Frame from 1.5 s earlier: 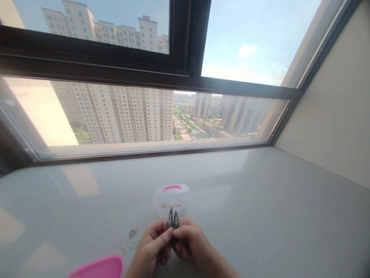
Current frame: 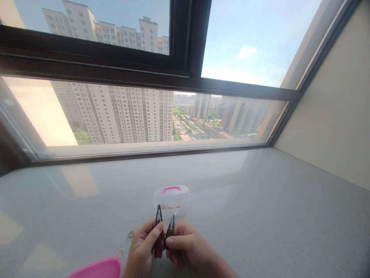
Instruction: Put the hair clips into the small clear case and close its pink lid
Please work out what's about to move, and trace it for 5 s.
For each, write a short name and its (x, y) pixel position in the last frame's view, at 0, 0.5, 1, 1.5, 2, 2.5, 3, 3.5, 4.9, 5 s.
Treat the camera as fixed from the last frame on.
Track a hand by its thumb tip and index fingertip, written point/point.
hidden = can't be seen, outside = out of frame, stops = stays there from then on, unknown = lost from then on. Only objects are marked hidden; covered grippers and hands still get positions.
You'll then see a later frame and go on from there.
black snap hair clip: (170, 230) (170, 232) (170, 233) (171, 233) (170, 232) (172, 228) (170, 224) (174, 219) (173, 226) (173, 225)
left hand: (164, 223)/(165, 237) (165, 223)/(165, 238) (166, 223)/(165, 237) (166, 223)/(166, 235) (165, 223)/(164, 237) (163, 221)/(166, 230) (168, 227)/(170, 219) (171, 229)/(173, 227) (168, 226)/(168, 210) (166, 225)/(167, 209)
right hand: (167, 242)/(166, 253) (167, 245)/(167, 254) (167, 244)/(166, 252) (167, 244)/(166, 252) (167, 246)/(166, 255) (168, 238)/(160, 248) (165, 234)/(167, 248) (170, 222)/(166, 232) (172, 229)/(169, 213) (172, 229)/(168, 213)

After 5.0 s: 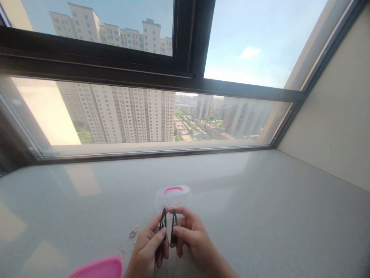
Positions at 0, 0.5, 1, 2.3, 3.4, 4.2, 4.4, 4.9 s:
left hand: (168, 226)/(168, 209) (161, 225)/(165, 210) (162, 224)/(166, 212) (165, 223)/(167, 212) (165, 221)/(168, 214) (166, 220)/(167, 220) (164, 220)/(165, 221) (163, 219)/(165, 215)
right hand: (173, 230)/(170, 213) (177, 232)/(170, 213) (176, 232)/(169, 214) (179, 232)/(171, 214) (173, 227)/(171, 218) (173, 227)/(171, 223) (172, 227)/(171, 223) (173, 226)/(173, 220)

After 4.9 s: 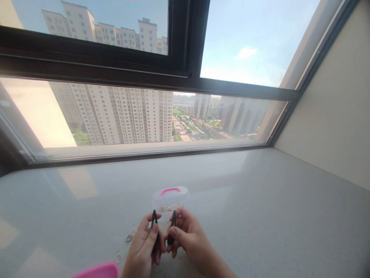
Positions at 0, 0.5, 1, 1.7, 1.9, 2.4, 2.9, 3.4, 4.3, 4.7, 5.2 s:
black snap hair clip: (154, 223) (155, 224) (157, 225) (158, 226) (158, 225) (154, 225) (150, 223) (156, 223) (159, 231) (159, 236) (160, 237)
left hand: (160, 222)/(162, 218) (158, 222)/(162, 219) (162, 225)/(164, 225) (162, 226)/(163, 227) (162, 226)/(163, 229) (159, 221)/(161, 223) (156, 220)/(156, 221) (161, 222)/(160, 220) (165, 225)/(161, 231) (166, 230)/(161, 237) (168, 228)/(162, 236)
right hand: (170, 229)/(171, 222) (170, 229)/(172, 224) (168, 230)/(171, 227) (167, 233)/(171, 230) (166, 234)/(170, 231) (167, 234)/(170, 230) (166, 232)/(170, 231) (166, 232)/(170, 230) (169, 226)/(168, 228) (169, 230)/(167, 233) (169, 230)/(167, 235)

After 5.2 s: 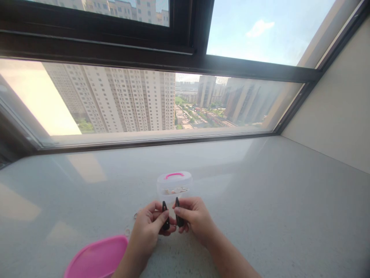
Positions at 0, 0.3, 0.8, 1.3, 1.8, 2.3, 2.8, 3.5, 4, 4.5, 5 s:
black snap hair clip: (165, 215) (164, 211) (163, 211) (164, 212) (164, 210) (162, 207) (160, 209) (160, 216) (164, 215) (165, 212) (166, 204)
left hand: (172, 209)/(167, 215) (169, 205)/(168, 208) (168, 205)/(167, 209) (166, 202)/(167, 210) (166, 202)/(168, 206) (164, 201)/(164, 204) (158, 200)/(161, 206) (162, 202)/(165, 214) (165, 203)/(168, 217) (169, 205)/(164, 197) (171, 209)/(167, 207)
right hand: (174, 210)/(172, 214) (173, 207)/(172, 211) (172, 209)/(171, 217) (174, 204)/(172, 216) (174, 205)/(169, 209) (176, 203)/(171, 211) (183, 196)/(176, 207) (179, 199)/(176, 215) (178, 199)/(176, 212) (179, 197)/(179, 207) (177, 209)/(173, 205)

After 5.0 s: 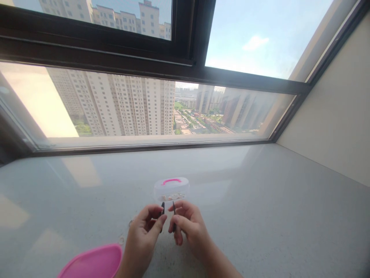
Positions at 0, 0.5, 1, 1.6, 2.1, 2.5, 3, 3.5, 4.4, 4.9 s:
black snap hair clip: (162, 211) (164, 212) (168, 212) (168, 211) (169, 211) (172, 214) (172, 213) (169, 215) (165, 213) (169, 216)
left hand: (167, 216)/(163, 214) (168, 221)/(166, 204) (172, 223)/(170, 203) (170, 222)/(169, 206) (172, 223)/(172, 205) (175, 229)/(175, 206) (176, 229)/(173, 205) (174, 225)/(170, 202) (178, 223)/(176, 233) (180, 232)/(180, 237)
right hand: (173, 216)/(170, 211) (170, 215)/(172, 216) (172, 213)/(175, 224) (173, 214)/(175, 217) (173, 215)/(174, 219) (176, 216)/(179, 221) (175, 216)/(178, 221) (170, 217)/(170, 222) (168, 218)/(173, 223) (169, 218)/(176, 224)

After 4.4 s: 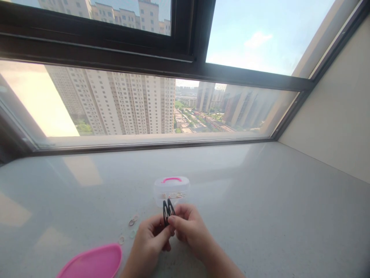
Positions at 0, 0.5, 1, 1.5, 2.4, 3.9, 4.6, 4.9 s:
left hand: (178, 223)/(177, 233) (181, 232)/(180, 237) (181, 228)/(181, 232) (181, 225)/(181, 232) (179, 230)/(182, 235) (180, 225)/(177, 238) (176, 219)/(173, 230) (174, 218)/(170, 230)
right hand: (169, 218)/(174, 222) (170, 218)/(177, 224) (168, 218)/(177, 223) (169, 218)/(176, 222) (171, 219)/(175, 221) (168, 214)/(172, 220) (171, 208)/(174, 215) (171, 207)/(174, 213)

